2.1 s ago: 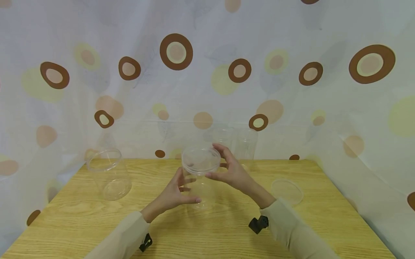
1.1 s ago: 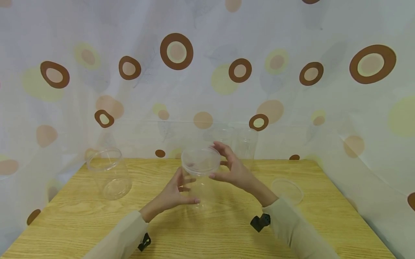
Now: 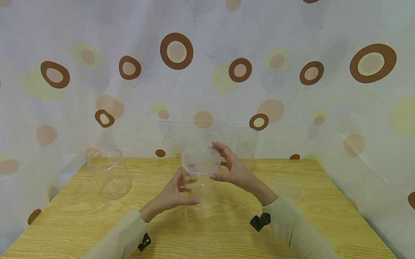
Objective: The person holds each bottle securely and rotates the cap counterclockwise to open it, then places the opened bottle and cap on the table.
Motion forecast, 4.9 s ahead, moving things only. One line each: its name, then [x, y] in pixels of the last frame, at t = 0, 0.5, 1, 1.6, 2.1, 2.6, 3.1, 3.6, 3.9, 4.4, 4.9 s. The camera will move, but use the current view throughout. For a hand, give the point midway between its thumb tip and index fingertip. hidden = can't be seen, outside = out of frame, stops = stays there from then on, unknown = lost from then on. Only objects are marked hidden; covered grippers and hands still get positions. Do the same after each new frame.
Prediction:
clear plastic jar: [201, 187] [200, 187] [201, 190] [195, 186] [176, 175] [162, 165] [160, 164] [161, 165] [159, 165] [157, 164] [155, 163]
clear round lid: [201, 161] [201, 162] [202, 163] [216, 152] [234, 157] [244, 167] [250, 179] [250, 188] [250, 193] stops
left hand: [201, 179] [200, 179] [201, 180] [195, 181] [177, 173] [164, 164] [162, 164] [162, 164] [162, 165] [160, 164] [157, 162]
right hand: [215, 158] [211, 157] [213, 157] [226, 148] [242, 153] [249, 163] [250, 175] [246, 183] [244, 188] [244, 193] [244, 193]

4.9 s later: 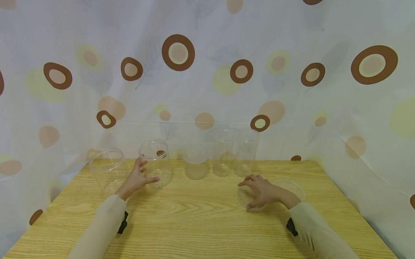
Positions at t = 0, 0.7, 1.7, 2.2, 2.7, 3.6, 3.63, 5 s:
left hand: [158, 163] [153, 148] [185, 157] [193, 167] [193, 164] [195, 160] stops
right hand: [246, 194] [241, 173] [221, 154] [213, 155] [209, 156] stops

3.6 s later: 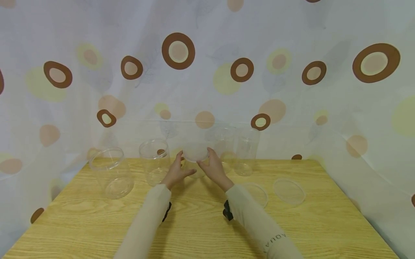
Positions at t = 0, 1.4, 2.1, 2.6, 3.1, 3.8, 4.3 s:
frosted plastic jar: [196, 165] [197, 167] [205, 176] [207, 177] [207, 181] stops
frosted round lid: [196, 151] [197, 153] [205, 160] [207, 160] [207, 164] stops
left hand: [195, 159] [198, 159] [202, 166] [204, 170] [206, 173] stops
right hand: [208, 153] [209, 153] [213, 158] [217, 158] [215, 161] stops

